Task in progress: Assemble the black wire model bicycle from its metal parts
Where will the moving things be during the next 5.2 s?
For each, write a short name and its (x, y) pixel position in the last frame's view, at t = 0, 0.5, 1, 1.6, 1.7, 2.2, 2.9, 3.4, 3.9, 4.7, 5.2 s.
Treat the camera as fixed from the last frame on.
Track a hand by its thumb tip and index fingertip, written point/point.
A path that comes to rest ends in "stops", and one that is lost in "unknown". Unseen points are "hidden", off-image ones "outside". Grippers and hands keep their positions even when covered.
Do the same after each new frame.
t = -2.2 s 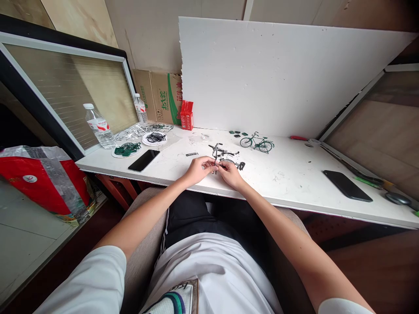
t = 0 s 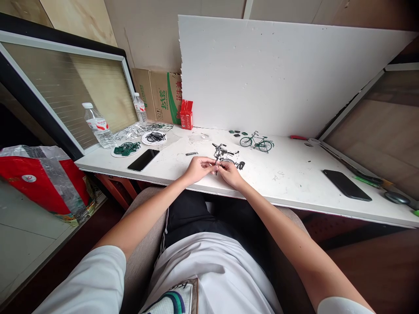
black model bicycle frame: (218, 154) (218, 154) (206, 146) (208, 148) stops
left hand: (221, 169)/(219, 164) (221, 168)/(218, 164) (210, 160)/(209, 157) (211, 162)/(209, 160) stops
right hand: (215, 165)/(216, 173) (215, 163)/(215, 172) (222, 158)/(215, 158) (218, 160)/(218, 161) (218, 160)/(218, 161) (218, 162)/(218, 163) stops

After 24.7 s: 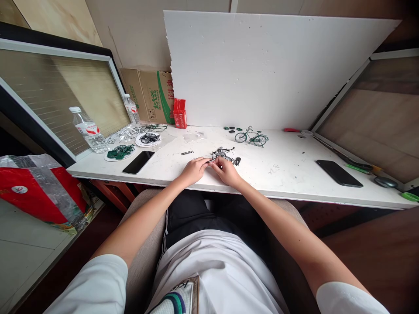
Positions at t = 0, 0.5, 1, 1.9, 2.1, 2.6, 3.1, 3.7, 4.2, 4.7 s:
left hand: (207, 164)/(213, 160) (207, 164)/(212, 160) (208, 164)/(213, 160) (206, 156)/(206, 157) (205, 155)/(206, 157) (205, 155)/(206, 157) (206, 156)/(207, 158) (207, 157)/(207, 159) stops

